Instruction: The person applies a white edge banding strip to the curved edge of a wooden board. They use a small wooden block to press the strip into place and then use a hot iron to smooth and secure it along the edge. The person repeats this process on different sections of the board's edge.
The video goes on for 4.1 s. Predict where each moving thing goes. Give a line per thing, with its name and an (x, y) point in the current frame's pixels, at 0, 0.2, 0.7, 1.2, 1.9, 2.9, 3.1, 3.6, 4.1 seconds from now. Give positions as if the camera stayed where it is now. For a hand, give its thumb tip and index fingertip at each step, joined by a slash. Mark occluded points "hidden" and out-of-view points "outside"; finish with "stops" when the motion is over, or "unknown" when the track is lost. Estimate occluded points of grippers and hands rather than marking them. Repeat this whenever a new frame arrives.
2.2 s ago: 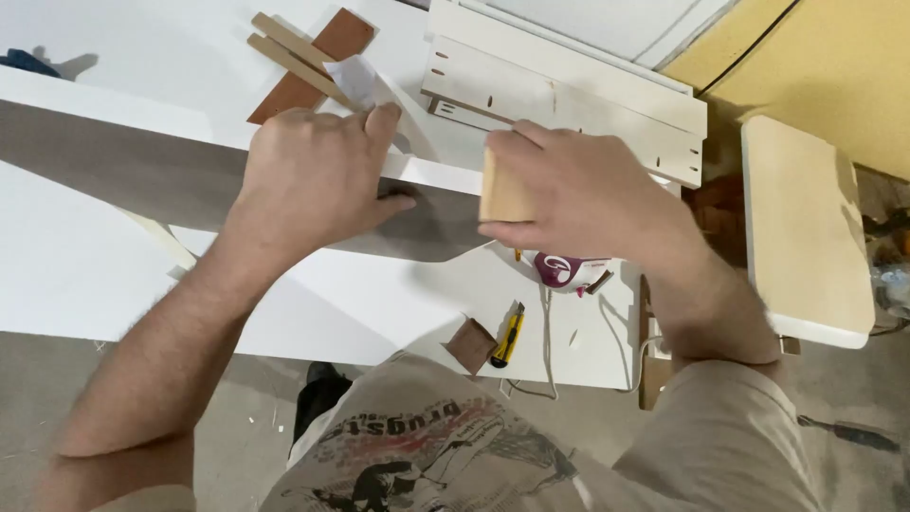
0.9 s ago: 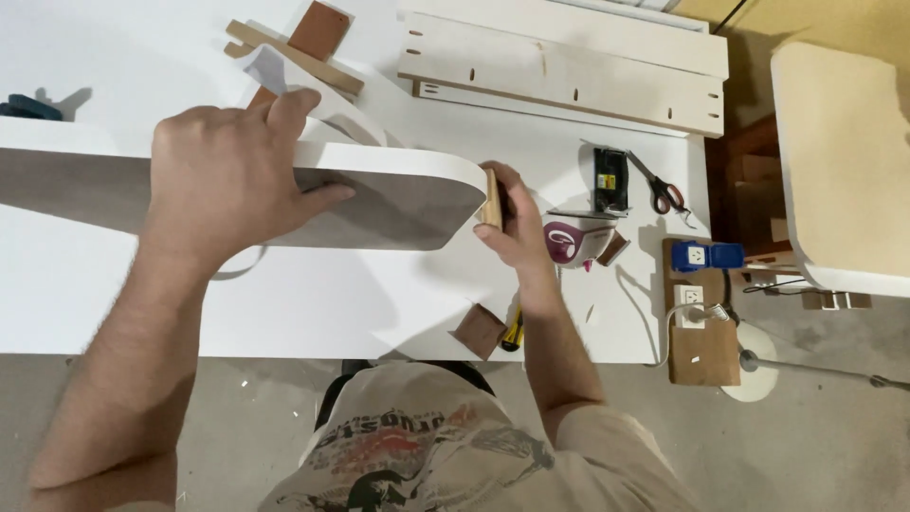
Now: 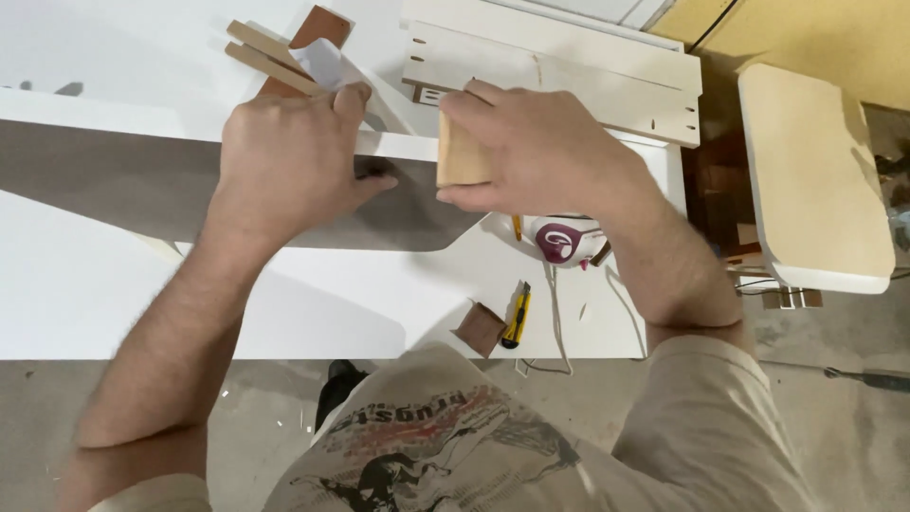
grey-brown wooden board with rounded corners: (213, 185) (221, 188) (206, 191) (242, 204) (242, 204) (209, 204) (209, 203) (206, 218) (219, 211)
small wooden block: (459, 154) (494, 152) (470, 263) stops
white sheet of paper: (334, 71) (328, 61) (364, 70) (389, 63) (378, 101) (376, 141) (330, 135) (373, 151) (356, 131)
white edge banding strip: (206, 121) (208, 116) (186, 115) (119, 111) (119, 111) (95, 111) (104, 109) (14, 146) (38, 131)
left hand: (390, 183)/(332, 120) (391, 181)/(331, 106) (379, 195)/(347, 71) (334, 151)/(317, 22) (229, 75)/(231, 51) outside outside (311, 190)/(334, 177) (335, 170)/(337, 162)
right hand: (443, 197)/(451, 117) (476, 193)/(486, 121) (464, 262)/(480, 250) (545, 127)/(530, 110) (462, 174)/(458, 156) (426, 185)/(420, 175) (373, 181)/(370, 177) (395, 208)/(364, 176) (572, 290)/(592, 288)

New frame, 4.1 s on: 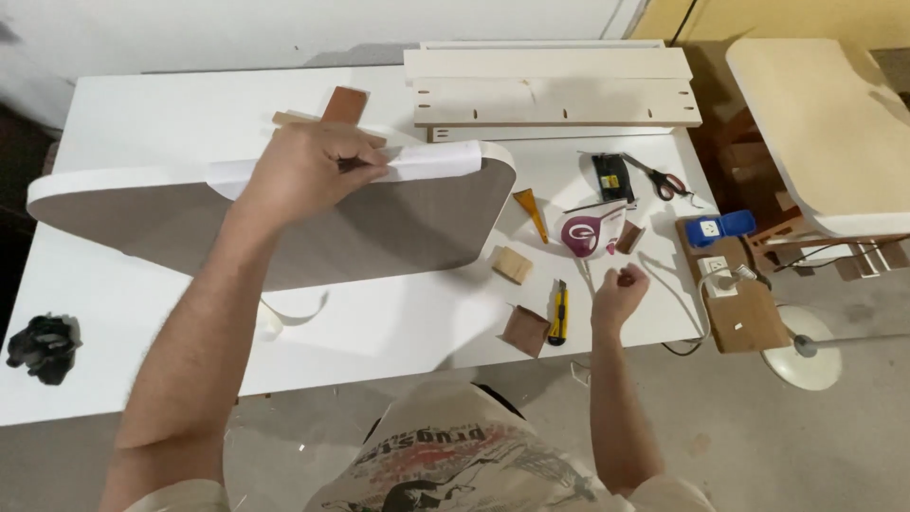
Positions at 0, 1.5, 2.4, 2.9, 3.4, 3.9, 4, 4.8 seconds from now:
grey-brown wooden board with rounded corners: (299, 225) (283, 217) (273, 226) (262, 229) (248, 232) (246, 235) (247, 234) (257, 229)
white sheet of paper: (391, 164) (424, 138) (354, 173) stops
purple and white clothes iron: (590, 232) (510, 105) (478, 124) (422, 125) (339, 132) (303, 136) (328, 133) (498, 124)
white edge banding strip: (185, 174) (200, 148) (211, 161) (210, 165) (211, 165) (207, 165) (205, 165) (200, 164)
left hand: (380, 172)/(382, 165) (407, 146)/(387, 143) (205, 178)/(204, 168) (203, 180)/(208, 179) (203, 184)/(204, 178) (195, 185)/(188, 171) (189, 183)/(183, 176) (179, 186)/(174, 175)
right hand: (611, 271)/(631, 265) (465, 47)/(503, 61) (431, 87)/(509, 88) (371, 93)/(452, 82) (273, 98)/(356, 80) (234, 103)/(320, 89) (260, 101)/(341, 76) (458, 97)/(524, 89)

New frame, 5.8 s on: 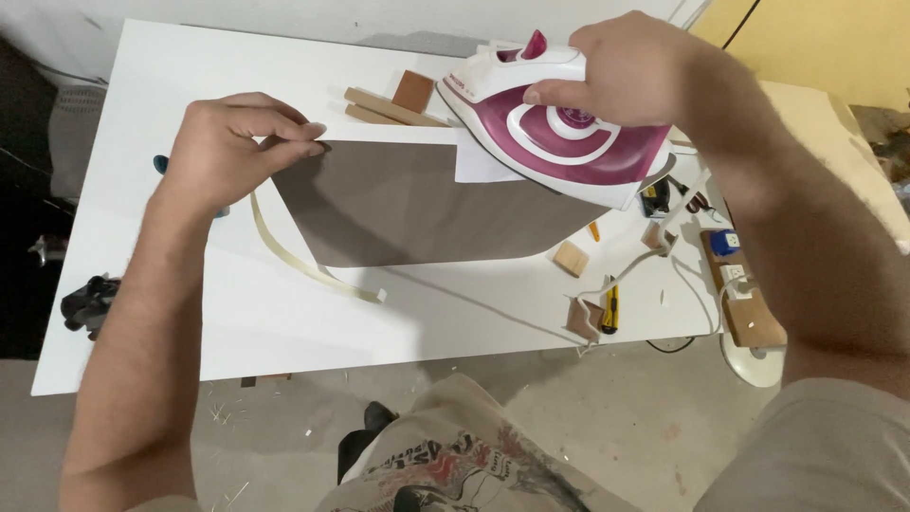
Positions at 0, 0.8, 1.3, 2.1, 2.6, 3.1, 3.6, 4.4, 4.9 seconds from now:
grey-brown wooden board with rounded corners: (434, 203) (453, 206) (468, 202) (412, 200) (414, 202) (403, 202) (395, 203) (396, 210) (400, 210)
white sheet of paper: (479, 162) (479, 162) (508, 159) (415, 152) (390, 153) (352, 154) (354, 147) (339, 155) (352, 159)
purple and white clothes iron: (559, 125) (641, 137) (639, 135) (546, 123) (506, 119) (460, 115) (460, 115) (383, 111) (420, 120)
white edge banding strip: (370, 132) (378, 142) (378, 137) (332, 132) (321, 133) (279, 139) (287, 143) (298, 149) (295, 151)
left hand: (319, 144)/(314, 142) (311, 157)/(308, 139) (470, 177)/(445, 207) (326, 150)/(314, 145) (314, 145)/(312, 141) (297, 147)/(270, 123) (320, 152)/(311, 118) (325, 156)/(321, 129) (323, 159)/(317, 144)
right hand: (529, 90)/(590, 80) (621, 109)/(668, 106) (620, 105)/(676, 104) (531, 98)/(582, 100) (490, 90)/(557, 87) (441, 87)/(513, 75) (442, 91)/(514, 82) (341, 77)/(418, 78) (380, 87)/(456, 84)

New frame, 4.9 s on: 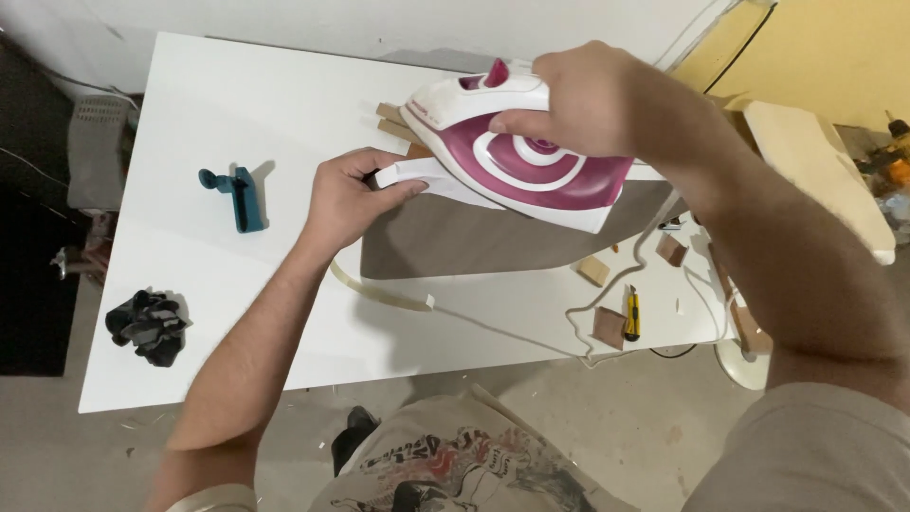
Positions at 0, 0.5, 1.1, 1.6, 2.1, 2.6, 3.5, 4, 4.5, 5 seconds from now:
grey-brown wooden board with rounded corners: (491, 230) (510, 228) (489, 236) (476, 238) (474, 238) (480, 236) (527, 241) (545, 232) (470, 224) (432, 219)
white sheet of paper: (444, 182) (489, 183) (442, 187) (431, 193) (429, 199) (432, 198) (478, 192) (537, 166) hidden hidden
purple and white clothes iron: (523, 149) (627, 158) (519, 160) (492, 162) (480, 157) (494, 161) (589, 163) (883, 220) (693, 266) (675, 265)
white edge banding strip: (390, 175) (383, 176) (389, 178) (393, 177) (392, 179) (392, 180) (399, 179) (495, 191) (440, 180) (410, 174)
left hand: (422, 183)/(413, 169) (416, 186)/(408, 172) (424, 187)/(413, 173) (390, 192)/(389, 183) (390, 194)/(387, 186) (391, 196)/(388, 189) (407, 193)/(434, 181) (395, 161)/(403, 149) unknown
right hand: (494, 120)/(556, 117) (612, 137)/(655, 131) (495, 133)/(557, 127) (468, 136)/(531, 122) (451, 130)/(523, 116) (475, 140)/(543, 124) (575, 139)/(649, 128) outside (679, 279)/(695, 274) (662, 275)/(673, 282)

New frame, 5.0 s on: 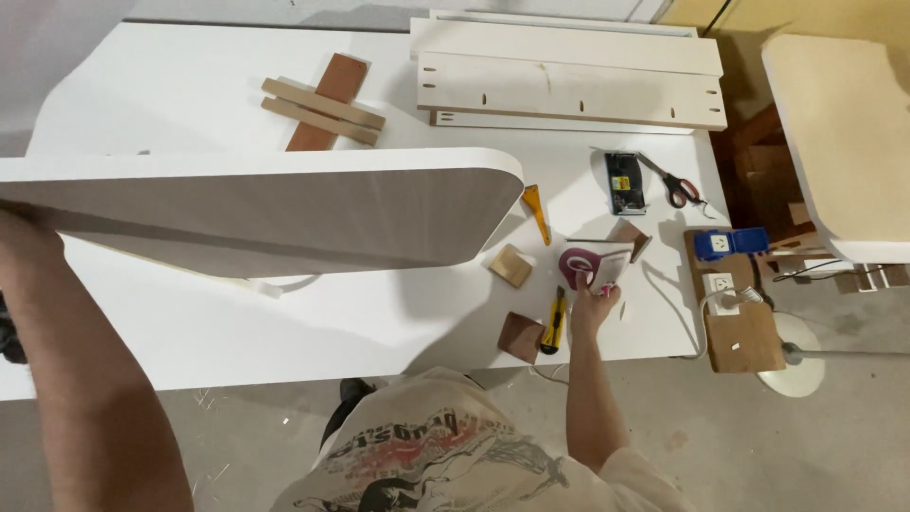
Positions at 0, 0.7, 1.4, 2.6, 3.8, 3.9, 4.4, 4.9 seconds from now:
grey-brown wooden board with rounded corners: (270, 213) (268, 217) (244, 211) (234, 221) (270, 224) (271, 219) (265, 220) (182, 239)
small wooden block: (510, 266) (527, 238) (443, 154) (34, 156) (476, 157) (417, 154) (87, 149) (20, 180)
white edge banding strip: (227, 164) (213, 169) (196, 167) (163, 160) (218, 180) (207, 177) (165, 160) (120, 173)
left hand: outside outside outside (17, 168)/(26, 148) (11, 184)/(27, 174) outside outside/(2, 165) outside
right hand: (583, 275)/(600, 283) (514, 251)/(527, 224) (420, 197)/(432, 140) outside/(31, 133) (452, 199)/(466, 141) (391, 200)/(403, 134) (49, 205)/(79, 137) outside

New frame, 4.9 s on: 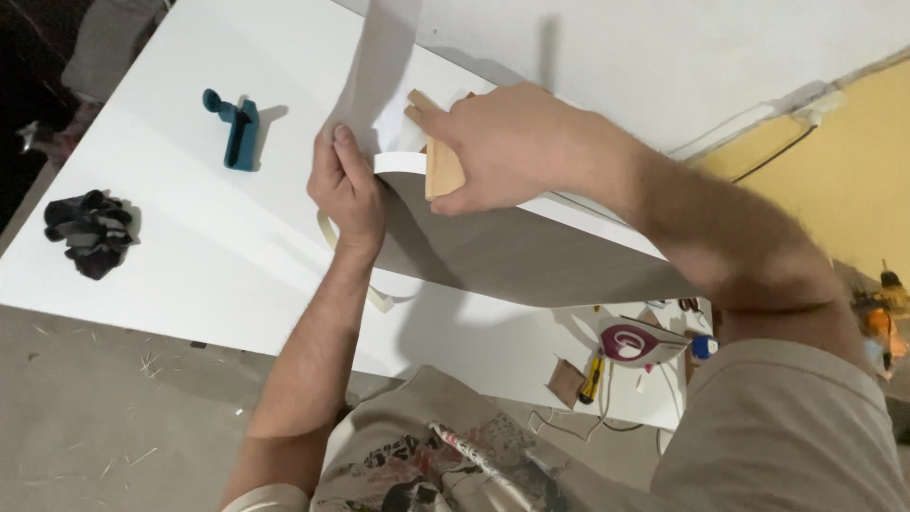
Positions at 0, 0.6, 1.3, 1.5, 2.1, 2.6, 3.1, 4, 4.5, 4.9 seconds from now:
grey-brown wooden board with rounded corners: (512, 249) (451, 233) (468, 234) (473, 235) (516, 250) (504, 254) (507, 247) (524, 189) (494, 174) (478, 196)
small wooden block: (442, 168) (687, 253) (549, 346) (539, 338) stops
white sheet of paper: (381, 71) hidden hidden hidden (264, 68) (271, 195) (284, 243) stops
white edge banding strip: (401, 162) (431, 177) (447, 177) (452, 177) (430, 172) (430, 172) (416, 170) (369, 104) (544, 68) (558, 129)
left hand: (337, 135)/(360, 147) (292, 140)/(302, 147) unknown
right hand: (434, 207)/(414, 118) (672, 280)/(682, 239) (544, 374)/(539, 352) (523, 349)/(529, 336) (581, 248)/(593, 223) (584, 259)/(596, 233) (579, 255)/(593, 229) (646, 234)/(680, 235) (561, 261)/(569, 242) (542, 275)/(551, 254)

